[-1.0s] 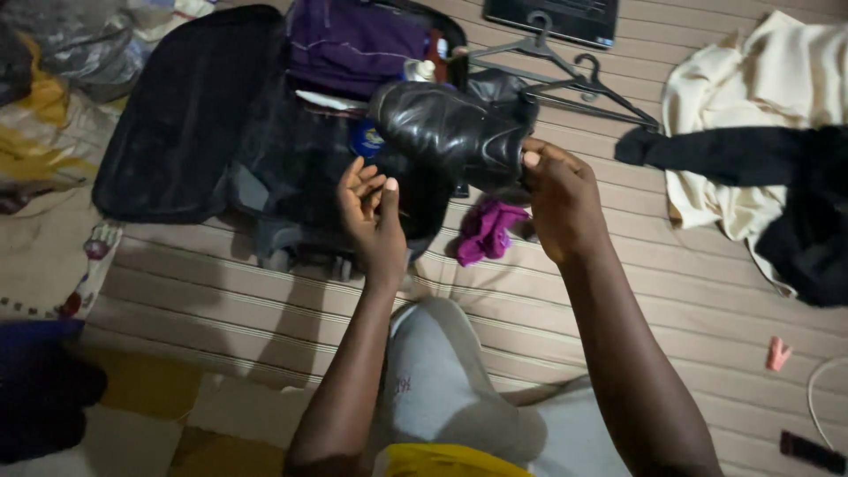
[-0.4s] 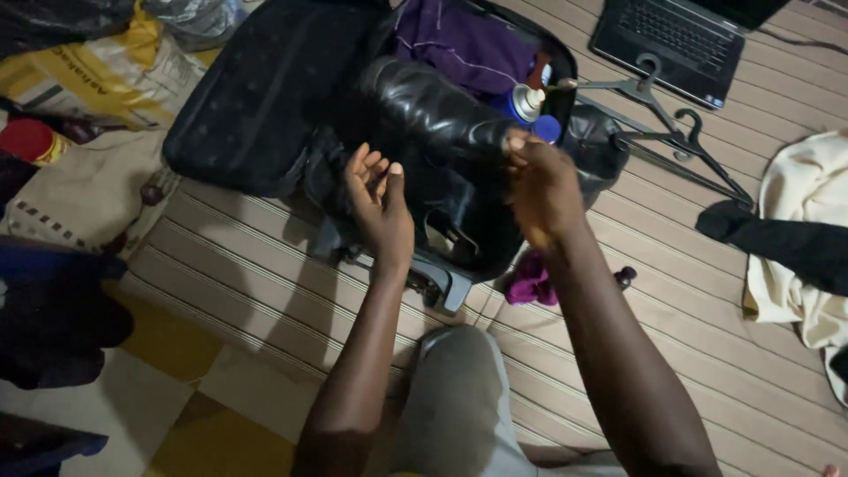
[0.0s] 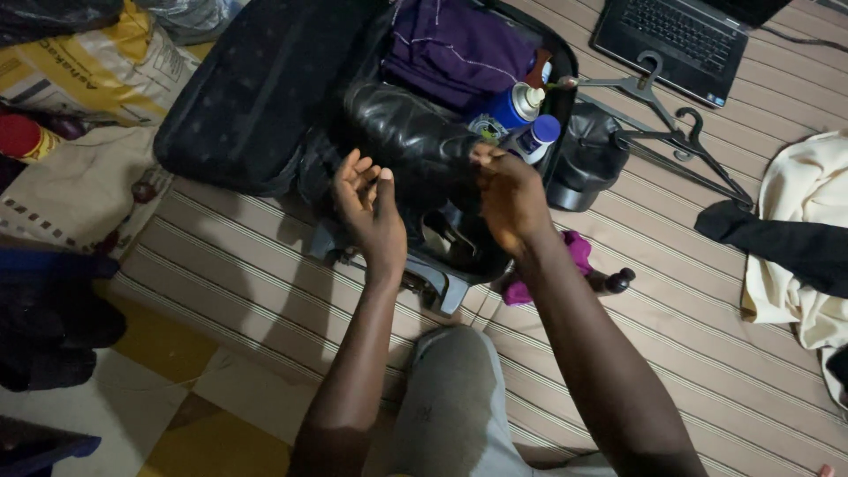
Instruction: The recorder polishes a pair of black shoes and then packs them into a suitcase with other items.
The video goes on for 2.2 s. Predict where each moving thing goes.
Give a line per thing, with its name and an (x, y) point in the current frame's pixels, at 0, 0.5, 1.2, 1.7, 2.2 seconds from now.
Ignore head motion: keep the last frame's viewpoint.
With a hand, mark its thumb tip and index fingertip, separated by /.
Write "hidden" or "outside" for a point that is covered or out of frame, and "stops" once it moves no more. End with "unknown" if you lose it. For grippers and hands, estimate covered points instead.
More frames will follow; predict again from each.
black leather shoe: (413, 133) (467, 108) (627, 196) (724, 297) (761, 364)
left hand: (387, 173)/(357, 151) (413, 169)/(382, 145) (535, 237)/(517, 208) (767, 421)/(795, 420) outside
right hand: (486, 158)/(478, 155) (567, 174)/(539, 145) (733, 283)/(688, 229) (802, 372)/(799, 333) (804, 424)/(820, 399)

